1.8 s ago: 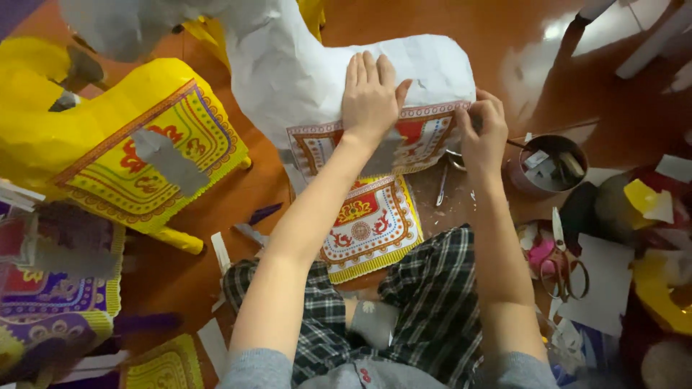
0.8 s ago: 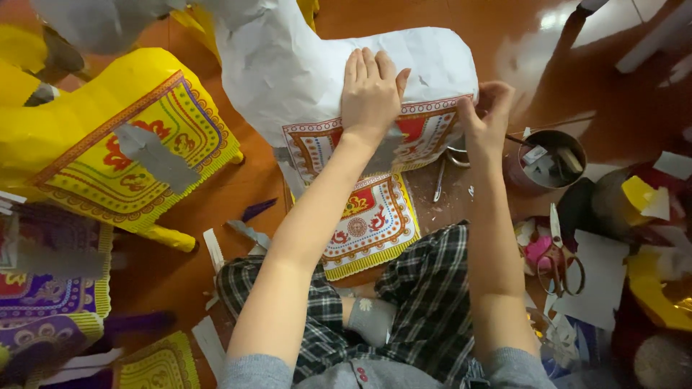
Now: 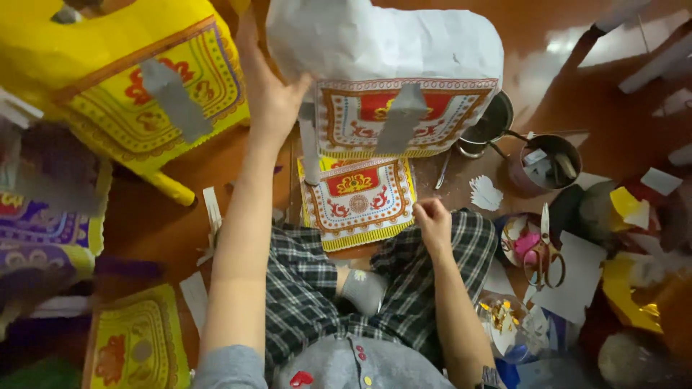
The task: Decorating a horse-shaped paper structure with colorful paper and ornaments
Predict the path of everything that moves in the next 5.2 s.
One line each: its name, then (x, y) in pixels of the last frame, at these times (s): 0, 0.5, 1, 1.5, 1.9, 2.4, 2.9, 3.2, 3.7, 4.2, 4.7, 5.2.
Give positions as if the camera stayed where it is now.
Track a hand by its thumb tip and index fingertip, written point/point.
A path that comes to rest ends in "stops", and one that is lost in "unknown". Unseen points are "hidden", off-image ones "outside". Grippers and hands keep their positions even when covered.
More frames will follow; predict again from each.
white slit paper strip: (196, 300) (196, 300) (196, 300) (196, 300) (186, 288) (194, 290) (161, 267) (228, 219) (267, 141) (229, 26) (253, 16) (247, 13)
right hand: (416, 204)/(416, 208) (412, 192)/(409, 194) (409, 200)/(411, 192) (442, 200)/(445, 194) (438, 200)/(446, 187) (454, 192)/(458, 193) (363, 191)/(365, 195) (217, 217)/(206, 200) (243, 86)/(246, 81) outside outside unknown

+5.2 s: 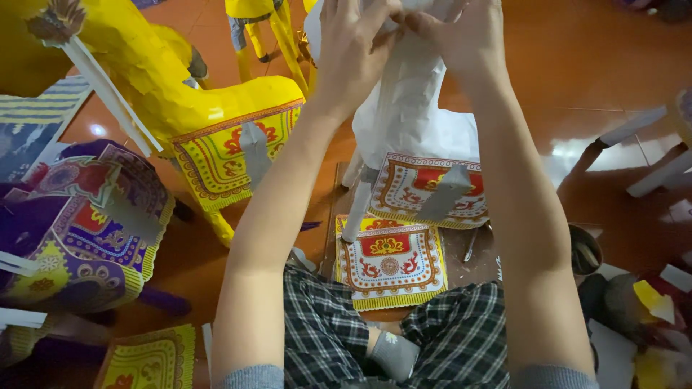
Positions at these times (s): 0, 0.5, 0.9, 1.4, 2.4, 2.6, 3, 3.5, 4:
colorful feathered paper eye ornament: (510, 268) (510, 268) (510, 268) (510, 268) (511, 270) (511, 270) (543, 259) hidden hidden
left hand: (395, 25)/(400, 16) (388, 53)/(379, 22) (346, 254)/(346, 250) (327, 277)/(327, 274) (332, 278)/(330, 277) (332, 277)/(330, 277) (330, 278)/(329, 277) (329, 277)/(328, 275) (328, 273)/(327, 270)

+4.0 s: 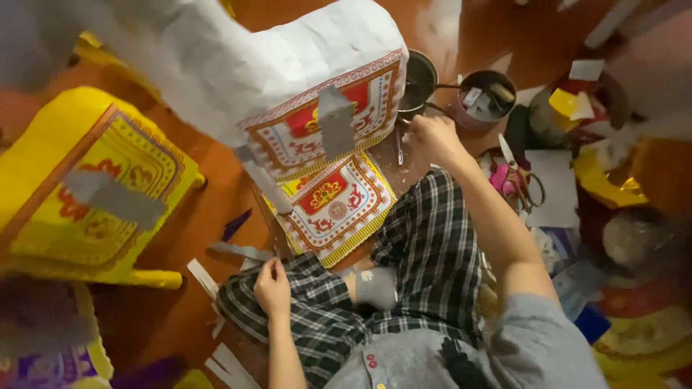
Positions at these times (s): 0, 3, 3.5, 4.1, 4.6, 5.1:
colorful feathered paper eye ornament: hidden (384, 172) (414, 177) (415, 178) (491, 208) (569, 240)
right hand: (409, 138)/(413, 136) (380, 194)/(377, 186) (414, 192)/(413, 194) (421, 182)/(424, 180) (509, 204)/(510, 208) (567, 233)/(560, 239)

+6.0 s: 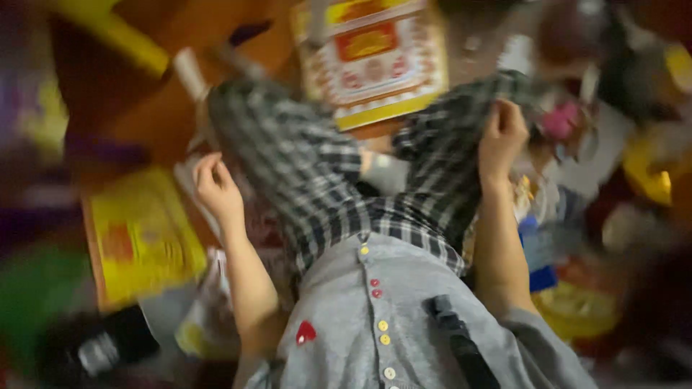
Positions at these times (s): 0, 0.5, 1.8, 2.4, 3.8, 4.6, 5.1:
yellow fringed paper mane strip: hidden hidden (250, 186) (388, 56) (371, 38) (376, 48) (375, 43)
thin dark glue brush: hidden hidden hidden outside outside (408, 21) (379, 97)
left hand: (220, 162)/(220, 158) (208, 260)/(207, 256) (240, 188)/(237, 185) (375, 85)/(371, 76) (369, 88)/(359, 72) (364, 91)/(362, 84) (363, 91)/(361, 85)
right hand: (494, 112)/(492, 101) (347, 110)/(341, 105) (284, 175)/(269, 143) (427, 44)/(443, 15) (457, 93)/(453, 74) (418, 58)/(412, 41) (400, 143)/(392, 124)

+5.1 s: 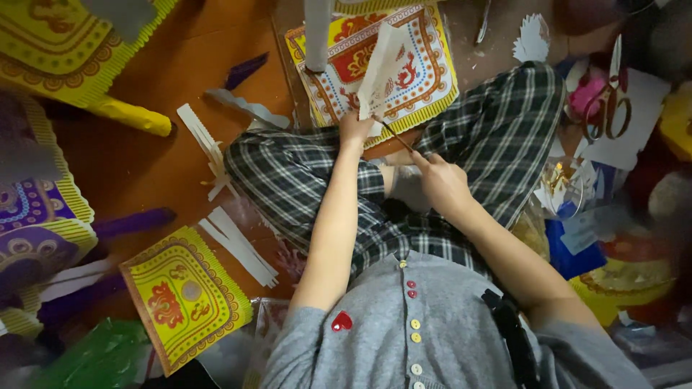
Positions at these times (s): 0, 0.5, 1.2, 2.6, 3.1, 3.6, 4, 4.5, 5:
yellow fringed paper mane strip: (381, 71) (384, 77) (372, 78) (367, 68) (369, 73) (396, 102) (408, 112) hidden hidden
thin dark glue brush: (398, 137) (412, 125) (386, 86) (390, 143) (562, 10) outside stops
left hand: (376, 121)/(373, 115) (377, 126)/(371, 115) (368, 118)/(369, 123) (366, 111)/(365, 112) (370, 121)/(371, 109) (389, 114)/(393, 82) (401, 151)/(389, 114) unknown
right hand: (425, 175)/(414, 158) (440, 173)/(430, 152) (408, 122)/(402, 103) (419, 178)/(406, 165) (568, 68)/(572, 49) (415, 126)/(410, 117) (453, 99)/(443, 76) unknown

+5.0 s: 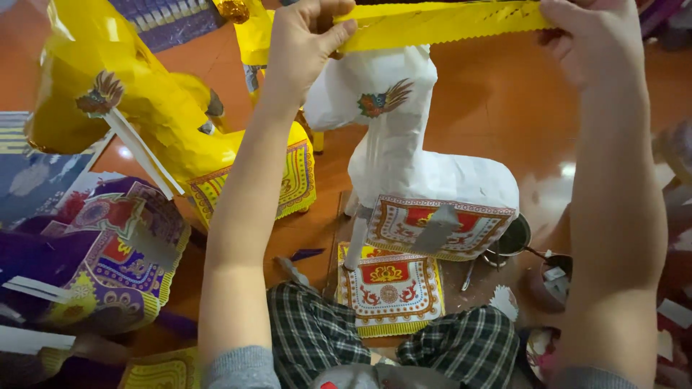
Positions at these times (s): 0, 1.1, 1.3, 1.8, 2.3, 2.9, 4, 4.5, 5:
yellow fringed paper mane strip: (432, 24) (446, 34) (441, 38) (420, 50) (415, 53) (404, 51) (399, 47) (415, 50) (423, 54)
left hand: (353, 22)/(353, 9) (375, 29)/(376, 28) (377, 31)/(387, 26) (373, 31)/(375, 29) (373, 29)/(372, 36) (362, 29)/(359, 33) (361, 30)/(359, 29) (357, 24)/(347, 28) (373, 40)/(371, 17)
right hand: (544, 3)/outside (531, 40)/(536, 28) (534, 39)/(537, 28) (485, 85)/(484, 83) (440, 118)/(441, 115) (422, 121)/(419, 118) (424, 121)/(427, 103) (447, 131)/(455, 114) (447, 106)/(453, 88)

